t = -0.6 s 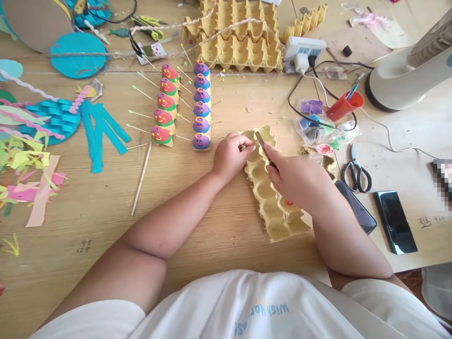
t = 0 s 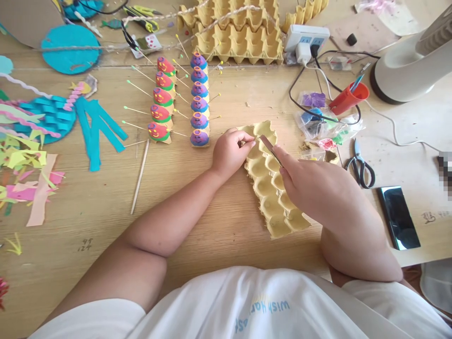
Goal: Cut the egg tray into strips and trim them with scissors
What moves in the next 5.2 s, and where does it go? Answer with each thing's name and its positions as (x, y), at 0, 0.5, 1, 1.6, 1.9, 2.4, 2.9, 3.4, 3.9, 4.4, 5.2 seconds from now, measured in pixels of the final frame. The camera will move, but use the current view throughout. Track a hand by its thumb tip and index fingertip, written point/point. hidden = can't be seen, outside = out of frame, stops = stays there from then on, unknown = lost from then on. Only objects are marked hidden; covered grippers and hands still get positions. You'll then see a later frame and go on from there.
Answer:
red utility knife: (281, 166) (279, 166) (277, 164) (276, 166) (276, 166) (277, 167) (284, 158) (279, 163) (279, 186) stops
black smartphone in dark case: (364, 206) (364, 206) (364, 206) (364, 206) (364, 206) (364, 206) (364, 206) (364, 206) (364, 206) (352, 210) (361, 214)
right hand: (290, 171)/(279, 143) (288, 171)/(277, 144) (287, 171)/(275, 143) (285, 175)/(273, 144) (288, 175)/(274, 145) (288, 175)/(275, 148) (290, 164)/(282, 135) (278, 173)/(276, 149) (322, 212)/(324, 192) (347, 222)/(376, 206) (310, 222)/(317, 197)

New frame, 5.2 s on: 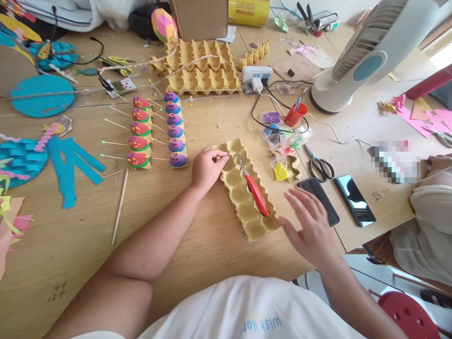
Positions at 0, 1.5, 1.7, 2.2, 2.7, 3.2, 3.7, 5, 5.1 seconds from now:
red utility knife: (254, 190) (244, 172) (248, 169) (240, 171) (241, 169) (241, 168) (241, 169) (250, 173) (249, 173)
right hand: (282, 216)/(283, 193) (247, 178)/(242, 159) (251, 175)/(243, 153) (244, 180)/(237, 159) (248, 177)/(240, 156) (246, 177)/(239, 154) (247, 179)/(240, 156) (250, 179)/(245, 157) (249, 178)/(244, 155)

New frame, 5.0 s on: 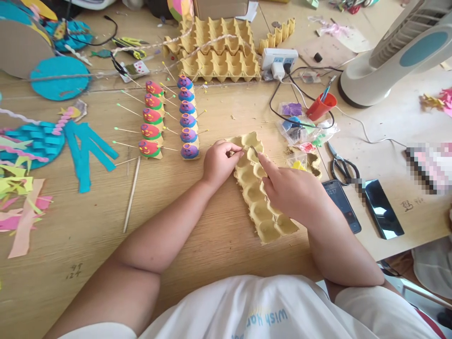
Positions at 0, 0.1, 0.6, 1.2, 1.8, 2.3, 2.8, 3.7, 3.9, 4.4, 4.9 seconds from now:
red utility knife: (264, 169) (264, 170) (257, 170) (258, 171) (263, 176) (264, 174) (262, 171) (265, 172) (268, 174) (264, 172) (267, 179)
right hand: (266, 177)/(261, 152) (265, 176)/(260, 149) (259, 175)/(255, 150) (258, 173)/(255, 148) (259, 174)/(255, 146) (257, 169)/(253, 148) (257, 168)/(252, 146) (258, 168)/(253, 148) stops

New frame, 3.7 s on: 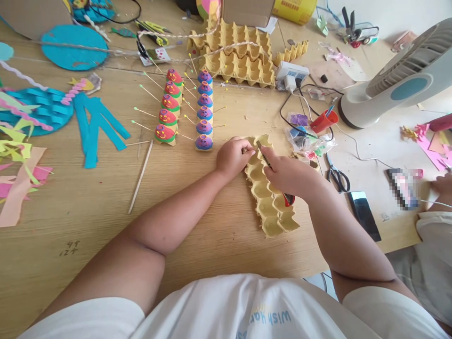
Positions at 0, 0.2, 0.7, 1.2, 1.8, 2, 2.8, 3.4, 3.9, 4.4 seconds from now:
red utility knife: (273, 172) (275, 175) (272, 172) (275, 179) (273, 174) (276, 182) (278, 180) (277, 182) (286, 170) hidden
right hand: (269, 168)/(264, 149) (268, 168)/(265, 150) (268, 170)/(265, 151) (267, 169)/(264, 152) (268, 171)/(265, 152) (271, 177)/(268, 159) (273, 177)/(269, 156) (272, 177)/(267, 157) (277, 170)/(269, 154) unknown

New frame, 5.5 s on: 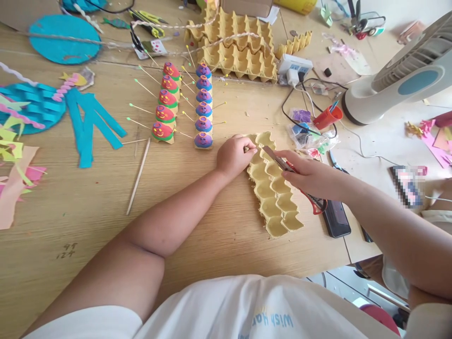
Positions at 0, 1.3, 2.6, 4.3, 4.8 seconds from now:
red utility knife: (290, 172) (274, 174) (279, 179) (288, 168) (282, 178)
right hand: (282, 172)/(273, 154) (270, 170)/(267, 150) (276, 175)/(271, 153) (277, 163)/(269, 151) (275, 176)/(271, 157)

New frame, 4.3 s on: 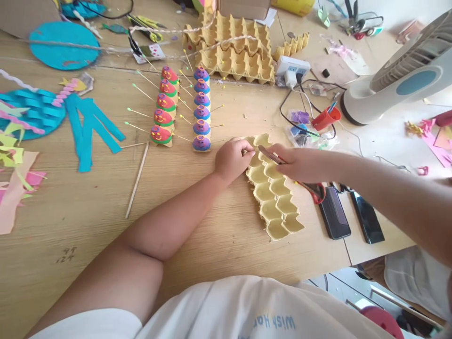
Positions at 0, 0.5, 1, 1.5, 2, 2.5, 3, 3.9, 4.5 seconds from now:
yellow two-row egg tray piece: (271, 188) (271, 187) (271, 186) (271, 185) (271, 185) (270, 186) (270, 186) (268, 185) (268, 179)
red utility knife: (286, 169) (280, 179) (279, 176) (276, 177) (274, 175) (273, 177) (271, 171) (285, 194) (286, 181)
left hand: (251, 151)/(251, 154) (251, 151)/(252, 153) (251, 151)/(251, 153) (250, 151)/(251, 152) (250, 150)/(250, 152) (250, 151)/(251, 152) (250, 151)/(251, 153) (250, 150)/(249, 152) (258, 158)/(257, 159)
right hand: (275, 165)/(267, 152) (273, 177)/(269, 159) (272, 174)/(267, 154) (270, 174)/(265, 154) (271, 174)/(266, 151) (269, 172)/(265, 151) (268, 168)/(262, 149) (280, 191)/(273, 169) (281, 181)/(278, 156)

